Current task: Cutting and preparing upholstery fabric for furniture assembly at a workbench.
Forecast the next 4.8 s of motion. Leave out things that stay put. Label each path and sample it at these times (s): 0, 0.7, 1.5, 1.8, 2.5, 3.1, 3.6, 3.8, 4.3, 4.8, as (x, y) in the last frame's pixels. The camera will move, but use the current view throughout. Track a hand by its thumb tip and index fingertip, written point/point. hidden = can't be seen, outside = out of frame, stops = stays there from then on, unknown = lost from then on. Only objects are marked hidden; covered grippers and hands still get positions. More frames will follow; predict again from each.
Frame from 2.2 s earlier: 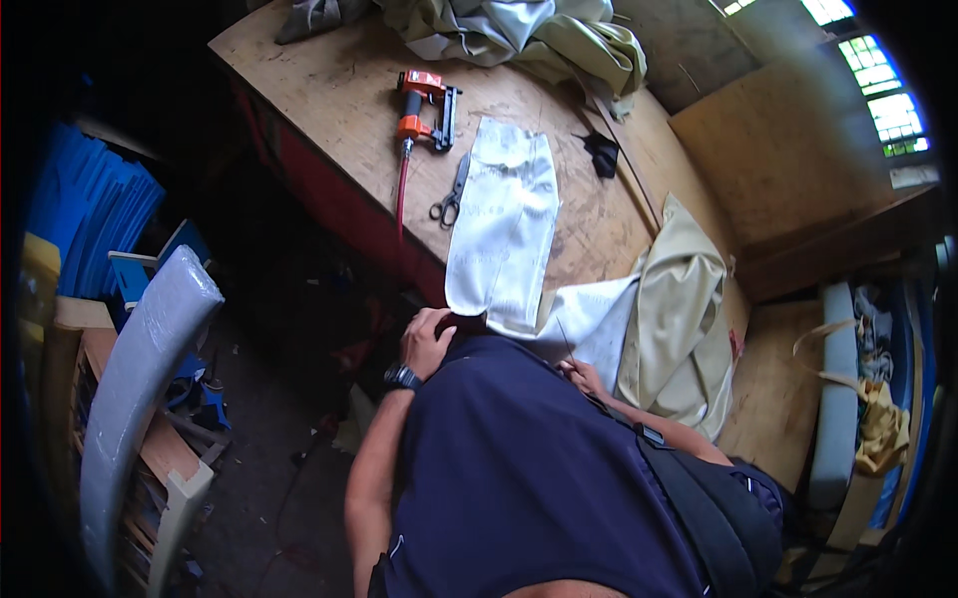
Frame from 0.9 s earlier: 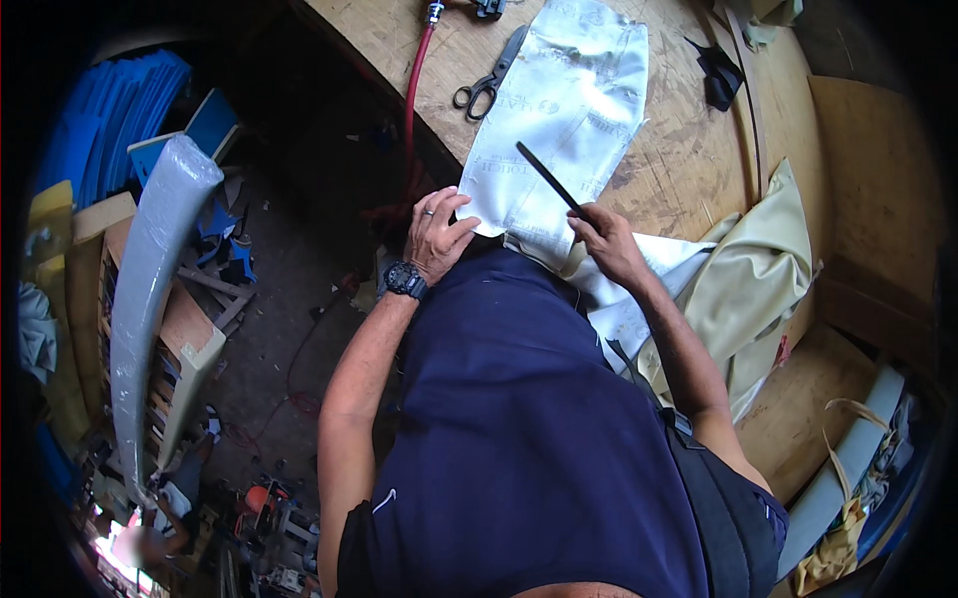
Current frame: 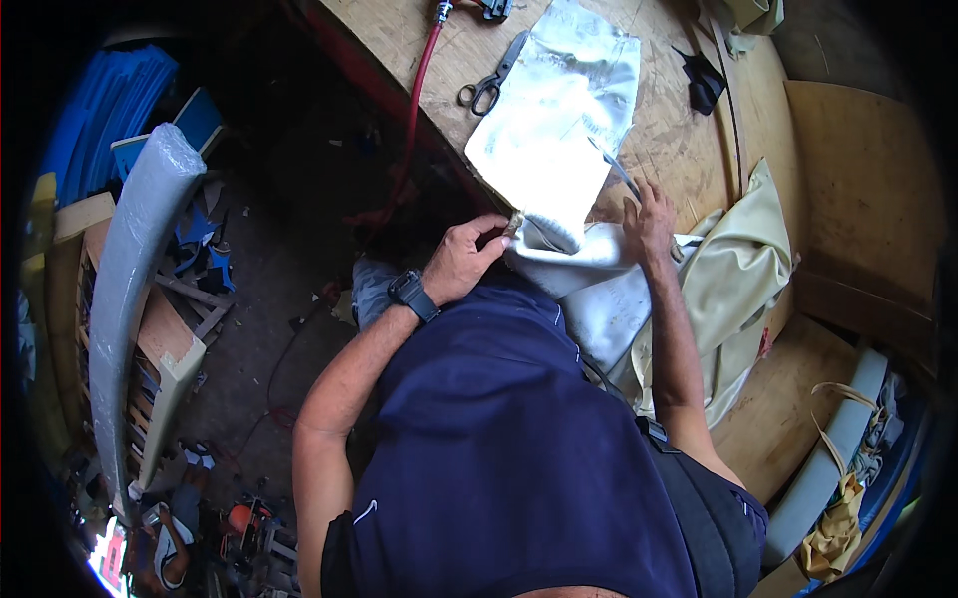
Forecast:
long knife with wooden handle: (627, 181) (657, 182) stops
black-handled metal scissors: (493, 79) (493, 79) (493, 79) (493, 79) (493, 79) (493, 79) (493, 79) (493, 79) (493, 79) (535, 57)
sewn upholstery fabric, white-backed and beige: (554, 149) (562, 114) (559, 119) (561, 117) (557, 117) (561, 114) (566, 107) (565, 107) (577, 88) (606, 78)
left hand: (508, 242)/(511, 229) (545, 211)/(543, 210) (484, 185)/(521, 209) (467, 167)/(515, 207) (503, 194)/(522, 207) (507, 183)/(522, 197) (541, 184)/(543, 162) (540, 181)/(538, 167) (532, 183)/(529, 176) (574, 170)/(570, 169)
right hand: (627, 201)/(631, 182) (559, 189)/(559, 192) (555, 181)/(548, 169) (533, 200)/(521, 195) (544, 209)/(533, 195) (539, 195)/(536, 184) (548, 173)/(542, 183) (556, 170)/(544, 177) (523, 111)/(517, 112) (521, 93)/(530, 80)

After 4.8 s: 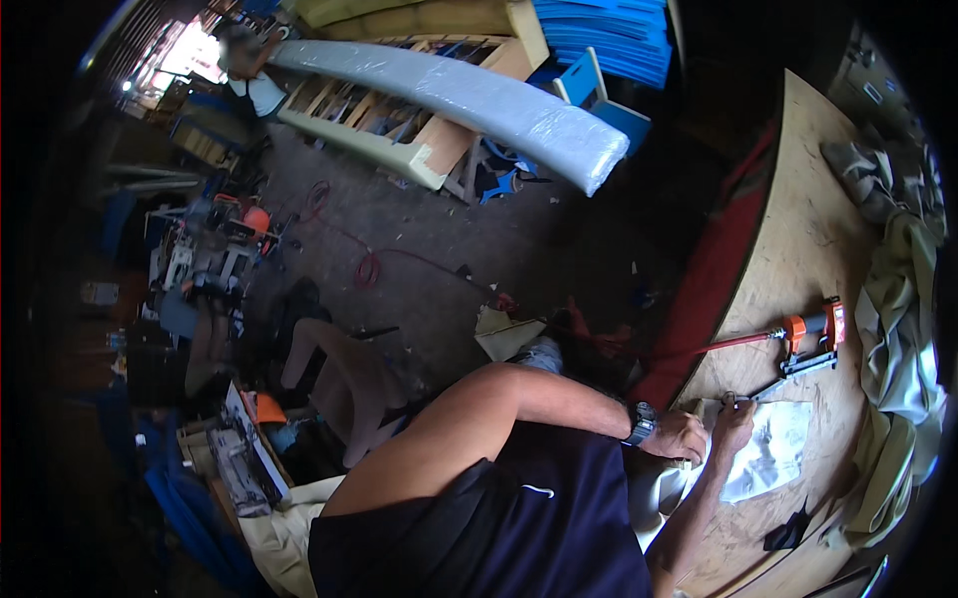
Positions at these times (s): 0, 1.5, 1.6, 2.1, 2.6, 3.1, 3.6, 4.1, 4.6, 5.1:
black-handled metal scissors: (757, 395) (698, 467) (698, 467) (703, 468) (750, 355) (748, 363) stops
sewn upholstery fabric, white-backed and beige: (763, 451) (735, 433) (735, 434) (737, 434) (700, 431) (710, 435) (716, 433) stops
left hand: (693, 466)/(692, 463) (680, 446)/(688, 442) (679, 446)/(688, 442) (684, 447)/(689, 442) (625, 386)/(634, 379) (645, 417)/(653, 416) (628, 411)/(637, 414) (624, 412)/(635, 416) (641, 418)/(652, 423) (642, 414)/(653, 423)
right hand: (726, 400)/(738, 401) (662, 494)/(695, 484) (662, 494)/(694, 485) (668, 492)/(693, 489) (723, 382)/(739, 380) (584, 500)/(604, 499) (568, 485)/(581, 487) (559, 484)/(570, 484) (611, 453)/(628, 461) (609, 446)/(629, 444)

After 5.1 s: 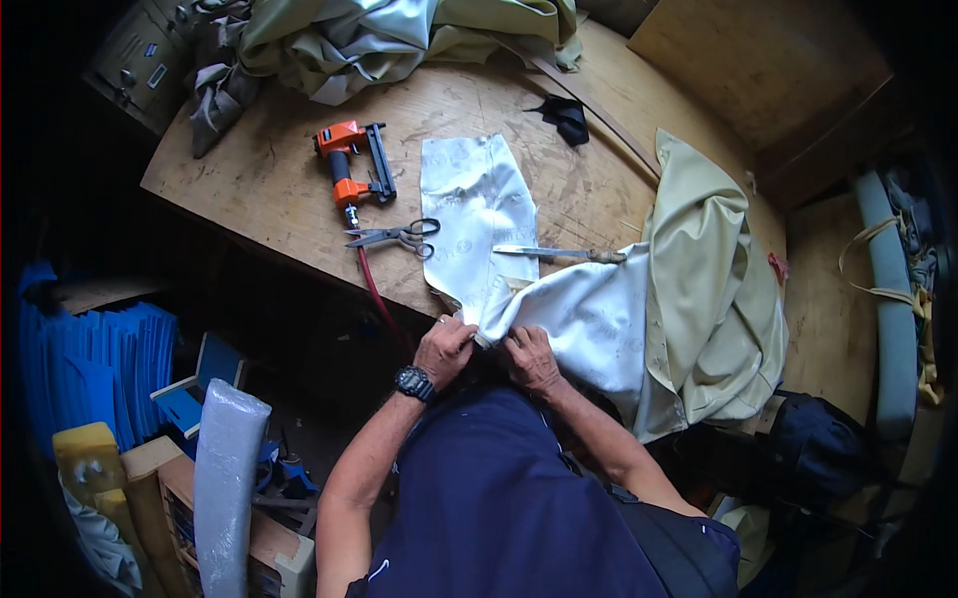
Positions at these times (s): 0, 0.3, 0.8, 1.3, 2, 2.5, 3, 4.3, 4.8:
long knife with wooden handle: (561, 253) (561, 253) (561, 253) (558, 251) (502, 355) (517, 347) (501, 343) (503, 337) (490, 343)
sewn upholstery fabric, white-backed and beige: (479, 236) (479, 237) (483, 254) (482, 258) (484, 250) (484, 251) (484, 249) stops
left hand: (467, 341)/(474, 329) (465, 341)/(470, 338) (469, 357)/(470, 351) (474, 349)/(472, 345) (482, 335)/(477, 334) (482, 333)/(478, 331) (484, 331)/(481, 328) (480, 326)/(476, 324) (478, 325)/(473, 325)
right hand: (511, 357)/(504, 340) (545, 383)/(542, 373) (572, 326)/(563, 317) (589, 258)/(591, 250) (549, 328)/(527, 327) (545, 334)/(530, 329) (534, 339)/(510, 338) (541, 332)/(519, 327) (525, 338)/(506, 335)

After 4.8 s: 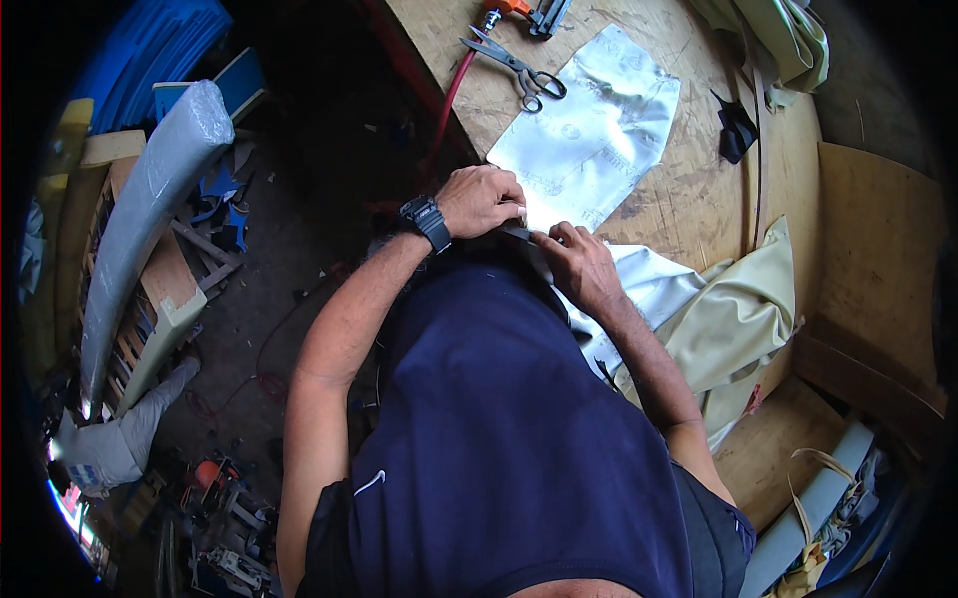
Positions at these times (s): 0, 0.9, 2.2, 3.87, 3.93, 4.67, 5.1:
long knife with wooden handle: (521, 233) (523, 233) (531, 245) hidden hidden (531, 263) (528, 252)
sewn upholstery fabric, white-backed and beige: (578, 144) (581, 141) (570, 143) (544, 144) (551, 175) (589, 160) (591, 157)
left hand: (521, 208)/(514, 204) (520, 208)/(514, 206) (482, 226)/(498, 210) (493, 192)/(492, 188) (498, 203)/(494, 197) (532, 226)/(521, 222) (522, 218)/(514, 213)
right hand: (551, 256)/(537, 238) (554, 255)/(539, 234) (573, 260)/(560, 248) (630, 185)/(623, 168) (621, 221)/(616, 199) (572, 283)/(562, 262) (567, 280)/(555, 261)

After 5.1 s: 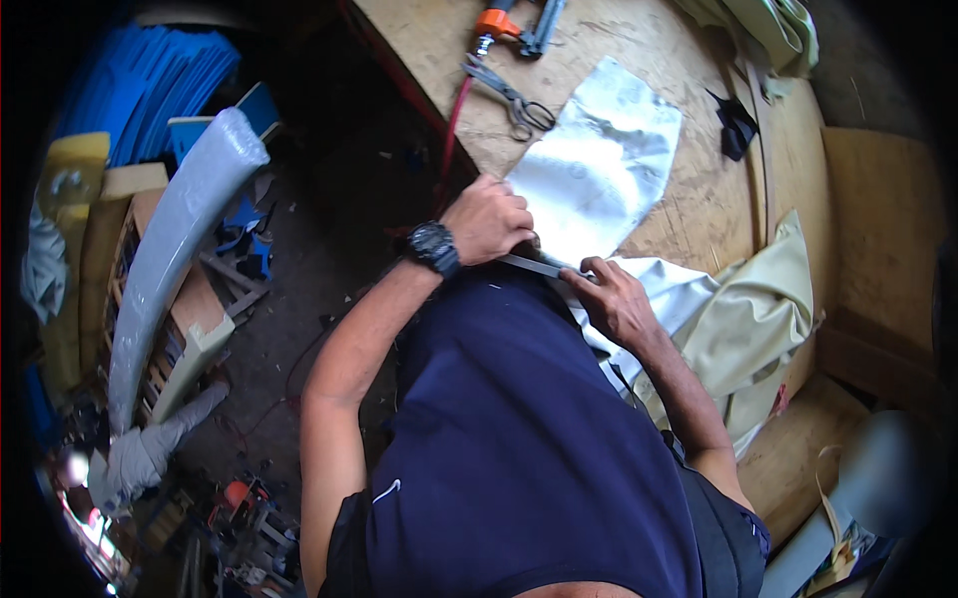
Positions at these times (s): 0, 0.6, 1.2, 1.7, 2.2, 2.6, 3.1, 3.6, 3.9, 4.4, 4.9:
long knife with wooden handle: (539, 268) (537, 254) (542, 255) (539, 251) (539, 253) (536, 248) (539, 246) (551, 240) (557, 246) (546, 234) (573, 238)
left hand: (531, 235)/(524, 230) (532, 236)/(525, 230) (531, 227)/(523, 223) (530, 228)/(523, 224) (523, 220)/(519, 215) (524, 221)/(519, 216) (522, 205)/(517, 200) (525, 203)/(521, 197) (527, 181)/(521, 178) (522, 184)/(516, 179) (523, 165)/(515, 162)
right hand: (579, 292)/(566, 274) (568, 279)/(553, 256) (581, 280)/(569, 259) (570, 273)/(561, 253) (572, 274)/(567, 255) (564, 269)/(559, 249) (573, 267)/(570, 248) (579, 261)/(576, 244) (596, 269)/(594, 254) (575, 256)/(571, 238) (627, 262)/(622, 245)

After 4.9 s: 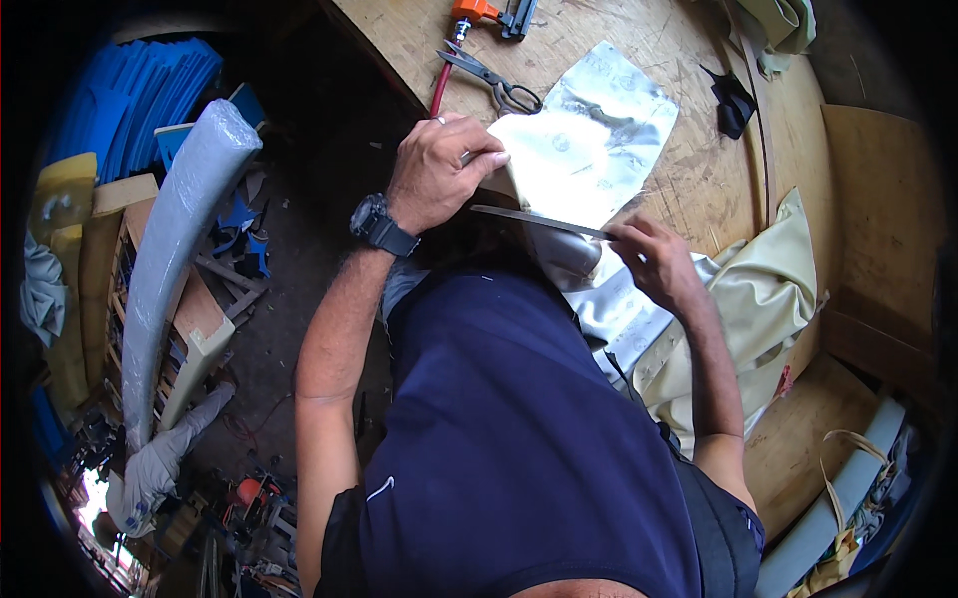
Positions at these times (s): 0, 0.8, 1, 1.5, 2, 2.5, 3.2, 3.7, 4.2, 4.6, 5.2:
long knife with wooden handle: (561, 226) (532, 220) (543, 217) (626, 169) (595, 261) (620, 279) (632, 215) (599, 306) (562, 289) (550, 284) (580, 284)
sewn upholstery fabric, white-backed and beige: (581, 149) (581, 150) (582, 148) (579, 152) (577, 174) (579, 195) (580, 193) (578, 192) (585, 189) (576, 186) (590, 183)
left hand: (501, 156)/(493, 153) (498, 164)/(492, 159) (498, 160)/(491, 155) (463, 160)/(463, 151) (500, 245)/(507, 235) (503, 258)/(504, 252) (520, 261)/(529, 244) (532, 251)/(531, 248) (542, 257)/(539, 253) (537, 256)/(534, 252) (565, 235)/(561, 222)
right hand: (619, 248)/(613, 231) (563, 241)/(557, 219) (576, 237)/(571, 217) (602, 229)/(606, 220) (588, 303)/(593, 309) (581, 310)/(573, 312) (622, 269)/(621, 265) (636, 319)/(640, 306) (576, 307)/(586, 298) (564, 301)/(571, 293) (616, 292)/(618, 284)

